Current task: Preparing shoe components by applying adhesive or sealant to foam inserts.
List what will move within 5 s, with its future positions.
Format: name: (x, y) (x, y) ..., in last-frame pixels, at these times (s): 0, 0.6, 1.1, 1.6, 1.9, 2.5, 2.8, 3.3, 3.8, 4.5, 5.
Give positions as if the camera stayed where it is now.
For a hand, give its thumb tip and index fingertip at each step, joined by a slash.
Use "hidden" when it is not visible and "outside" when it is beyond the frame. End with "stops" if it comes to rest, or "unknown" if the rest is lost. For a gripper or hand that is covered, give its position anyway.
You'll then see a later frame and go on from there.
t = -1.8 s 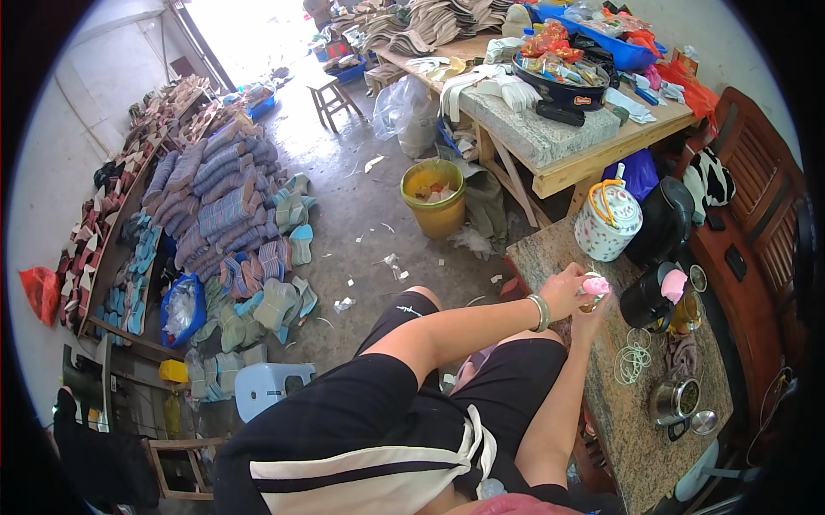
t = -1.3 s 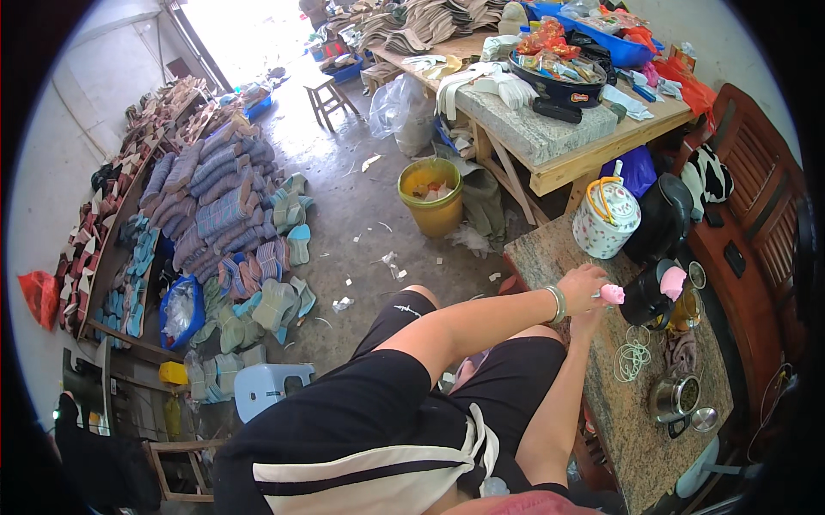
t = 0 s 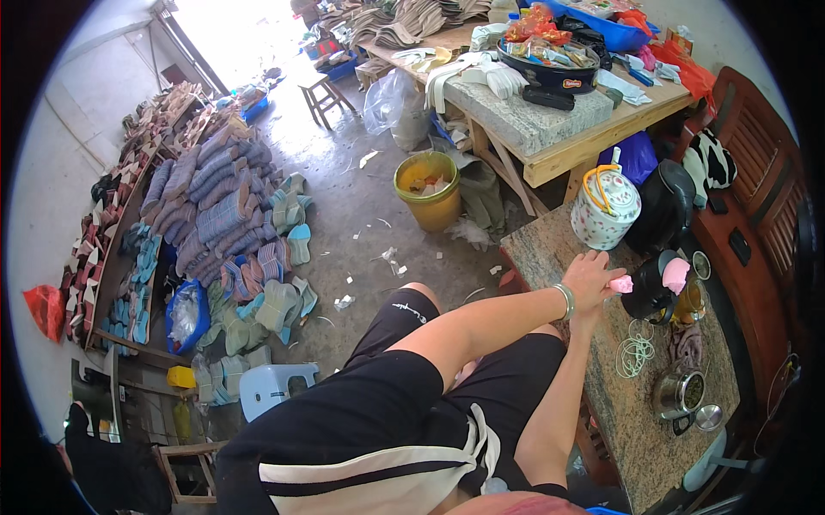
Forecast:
white jar lid: hidden (556, 289) (418, 291) (414, 294) (409, 297) (400, 292) stops
crumpled pink tissue: (621, 285) (567, 255) (406, 263) (399, 269) (395, 271) (386, 268) stops
left hand: (612, 292)/(622, 272) (569, 277)/(573, 259) (416, 268)/(425, 263) (402, 271)/(416, 265) (396, 273)/(410, 266) (390, 270)/(403, 263) stops
right hand: (574, 290)/(594, 279) (566, 290)/(604, 272) (576, 298)/(616, 282) (515, 336)/(522, 326) (493, 345)/(496, 336) (470, 349)/(466, 330) (469, 345)/(464, 326) stops

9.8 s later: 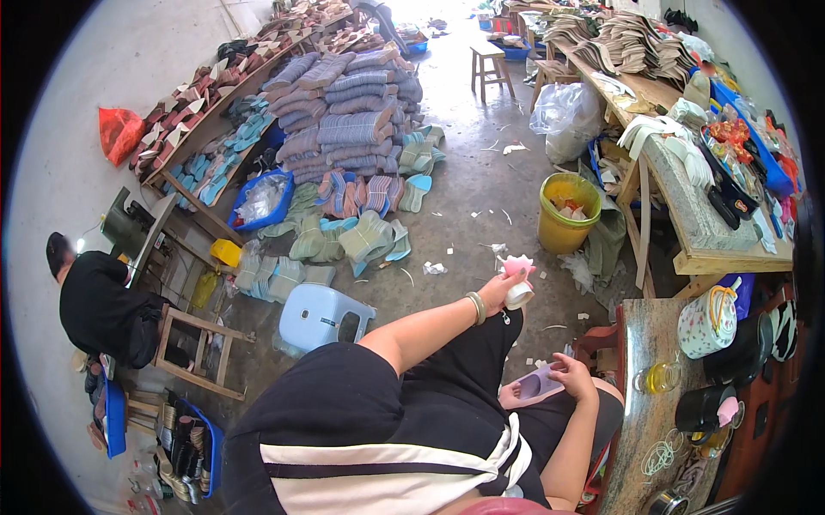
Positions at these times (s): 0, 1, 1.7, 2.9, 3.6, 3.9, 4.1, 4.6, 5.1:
white jar lid: (520, 295) (519, 297) hidden (506, 284) (505, 285) (516, 293) (515, 293) stops
stainless steel teapot: (666, 505) (666, 505) (666, 505) (666, 505) (657, 506) (653, 508) (656, 510) (676, 456) (679, 442)
round steel teapot lid: hidden hidden hidden outside (667, 510) (664, 514) outside (696, 454) (699, 447)
right hand: (551, 376)/(554, 355) (550, 378)/(554, 357) (549, 378)/(553, 357) outside outside outside outside (695, 486)/(689, 489) (693, 478)/(686, 476)

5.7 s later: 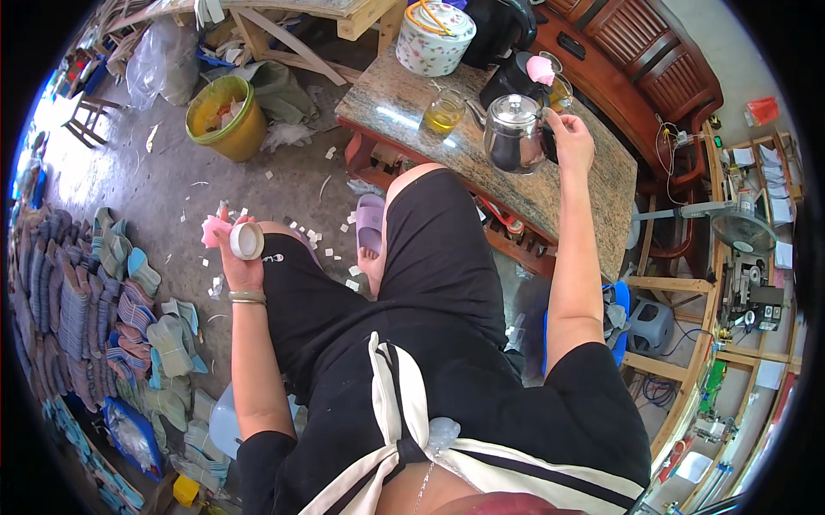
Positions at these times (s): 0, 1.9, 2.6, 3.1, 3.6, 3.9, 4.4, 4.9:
white jar lid: (246, 241) (245, 242) (246, 243) (246, 243) (244, 243) (245, 242) (275, 229) (319, 188)
crumpled pink tissue: (215, 230) (213, 233) (214, 234) (214, 234) (212, 235) (213, 232) (241, 207) (267, 153)
stainless steel teapot: (516, 135) (517, 104) (518, 101) (517, 99) (515, 107) (514, 135) (566, 190) (580, 185)
round steel teapot lid: (514, 111) (497, 83) (494, 79) (491, 77) (496, 82) (513, 110) (581, 182) (590, 177)
left hand: (214, 230)/(226, 210) (213, 235)/(225, 213) (212, 235)/(225, 213) (212, 235)/(224, 213) (211, 236)/(223, 214) (212, 234)/(224, 213) (244, 208)/(257, 191) (274, 155)/(304, 125)
right hand: (550, 112)/(555, 123) (515, 65)/(545, 81) (510, 61)/(544, 73) (507, 60)/(542, 72) (520, 72)/(548, 87) (544, 116)/(547, 129) (594, 203)/(593, 201) (599, 205)/(595, 205)

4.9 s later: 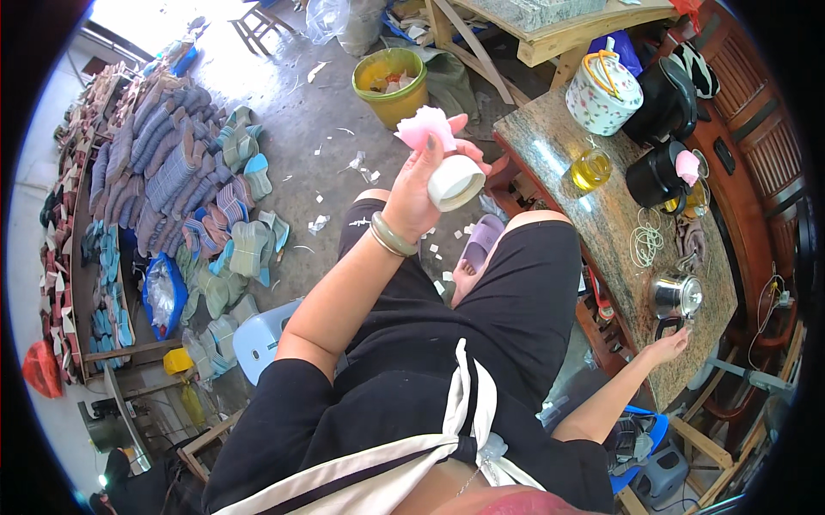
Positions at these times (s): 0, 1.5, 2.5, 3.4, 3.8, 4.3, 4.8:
glass jar of tea: (590, 170) (596, 153) hidden outside (254, 506) outside (136, 464)
white jar lid: (456, 183) (391, 187) (379, 189) (379, 189) (377, 189) (375, 189) (361, 193)
crumpled pink tissue: (424, 131) (367, 165) (354, 166) (354, 167) (353, 167) (350, 167) (336, 172)
left hand: (429, 136)/(465, 123) (371, 164)/(383, 158) (360, 167)/(372, 158) (358, 166)/(371, 158) (357, 166)/(370, 158) (354, 167)/(366, 158) (338, 173)/(352, 163)
right hand: (687, 330)/(684, 328) (580, 160)/(611, 137) unknown

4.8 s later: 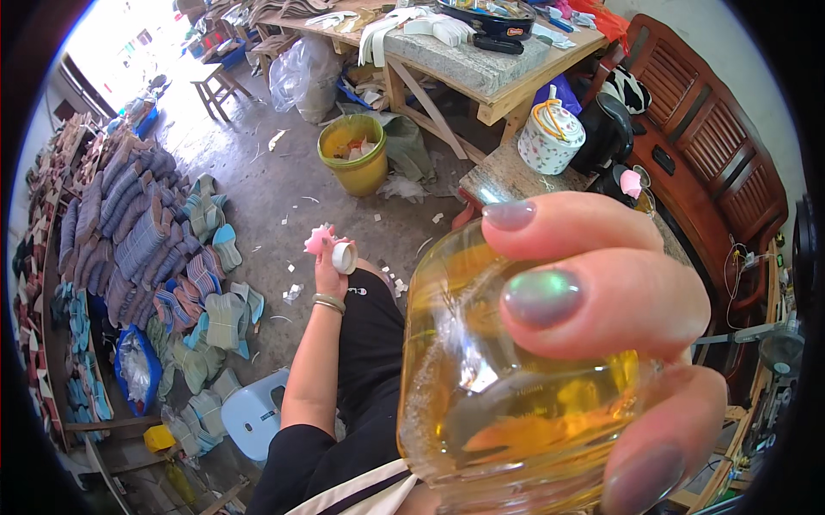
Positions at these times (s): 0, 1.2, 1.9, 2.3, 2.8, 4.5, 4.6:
glass jar of tea: (518, 380) (490, 288) (557, 207) (563, 219) (558, 214) hidden hidden
crumpled pink tissue: (318, 239) (323, 235) (327, 234) (329, 236) (326, 235) (635, 480) (633, 479)
left hand: (322, 239)/(331, 229) (325, 237)/(336, 227) (329, 234)/(340, 226) (331, 238)/(341, 229) (333, 237)/(342, 229) (583, 414)/(613, 396) (579, 417)/(610, 399)
right hand: (476, 352)/(524, 165) (477, 376)/(493, 209) (547, 211)/(576, 186) (554, 220)/(585, 202) (524, 265)/(548, 233) (447, 234)/(451, 219) (446, 233)/(450, 218)

